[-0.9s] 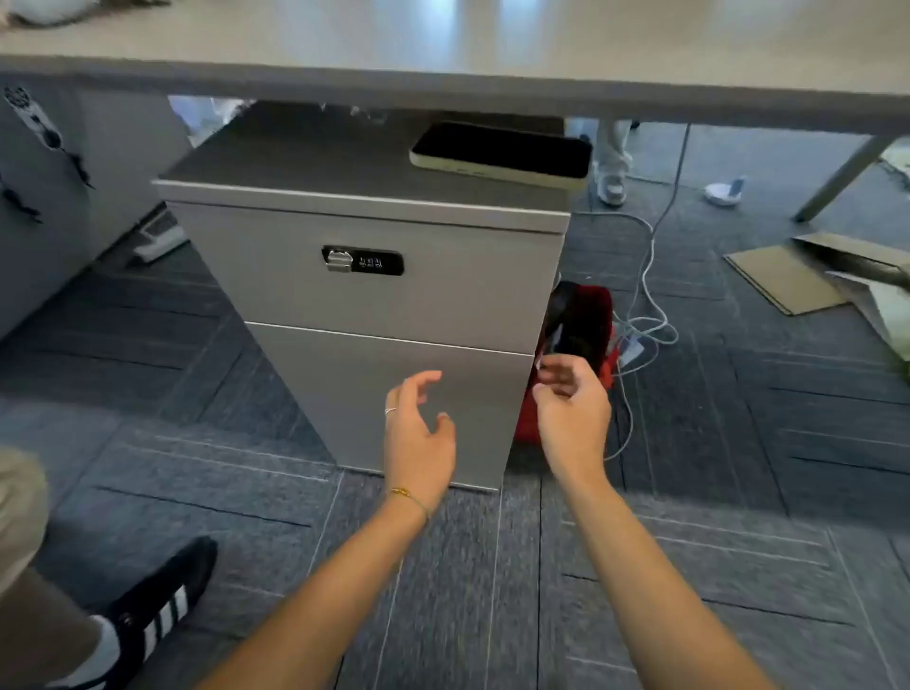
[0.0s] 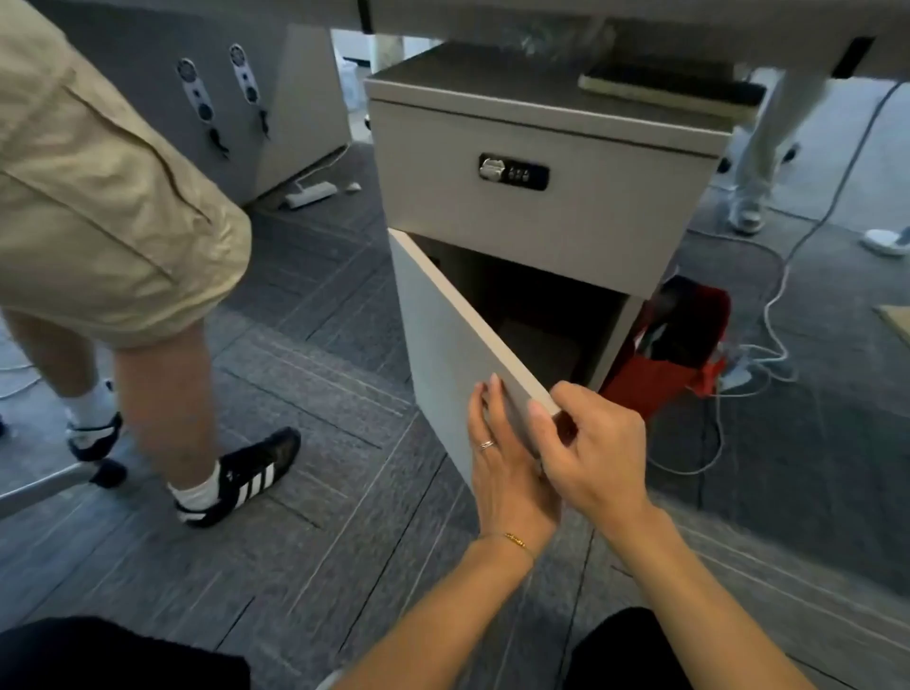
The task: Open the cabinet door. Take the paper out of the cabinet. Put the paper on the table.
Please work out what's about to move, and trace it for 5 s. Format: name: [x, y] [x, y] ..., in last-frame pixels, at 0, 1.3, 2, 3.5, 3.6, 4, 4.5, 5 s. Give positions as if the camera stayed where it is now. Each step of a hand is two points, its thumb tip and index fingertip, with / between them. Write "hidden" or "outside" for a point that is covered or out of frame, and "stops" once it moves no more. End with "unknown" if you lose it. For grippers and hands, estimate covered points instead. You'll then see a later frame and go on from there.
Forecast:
grey cabinet door: [452, 363] [326, 369] [305, 372] stops
stack of white paper: [537, 351] [537, 351] [511, 379] [468, 439] [461, 441] [458, 466] [427, 481] outside
left hand: [562, 444]/[492, 375] [248, 512]/[203, 486] [456, 420]/[462, 414] [404, 461]/[422, 454] [399, 468]/[413, 454] [411, 455]/[419, 466] [342, 486]/[358, 486] unknown
right hand: [537, 396]/[559, 430] [259, 412]/[268, 420] [491, 419]/[487, 413] [515, 463]/[522, 454] [507, 459]/[513, 449] [501, 472]/[500, 442] [521, 506]/[517, 445] unknown

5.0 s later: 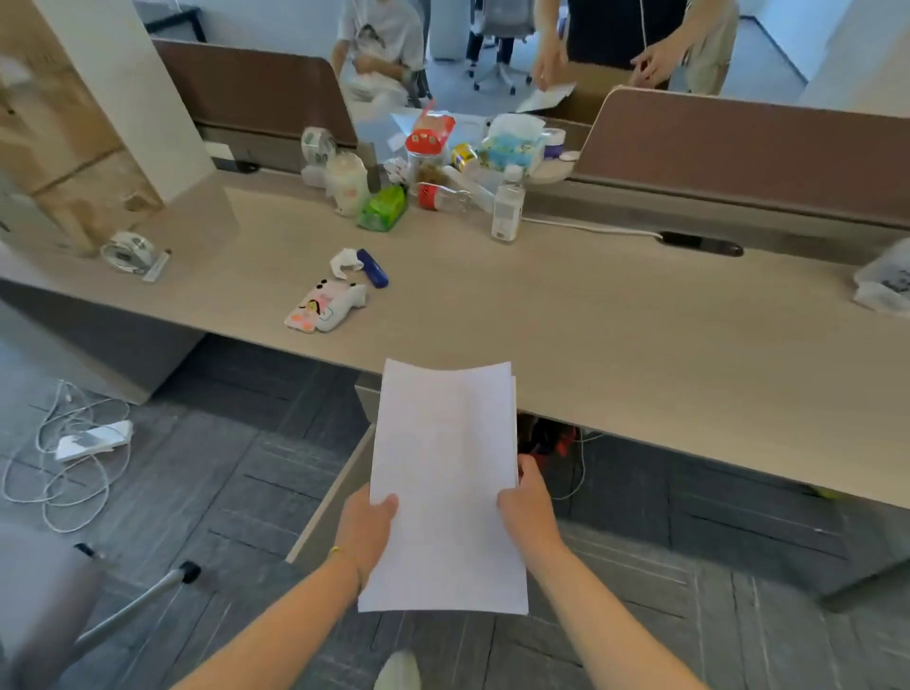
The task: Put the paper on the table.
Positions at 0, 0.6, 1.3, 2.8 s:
stack of white paper: [445, 487] [562, 290] [606, 219] [614, 243]
left hand: [393, 503]/[406, 490] [505, 326]/[511, 309] [547, 265]/[544, 263] [553, 272]/[538, 263]
right hand: [509, 506]/[494, 467] [613, 324]/[590, 301] [624, 284]/[622, 268] [631, 289]/[637, 273]

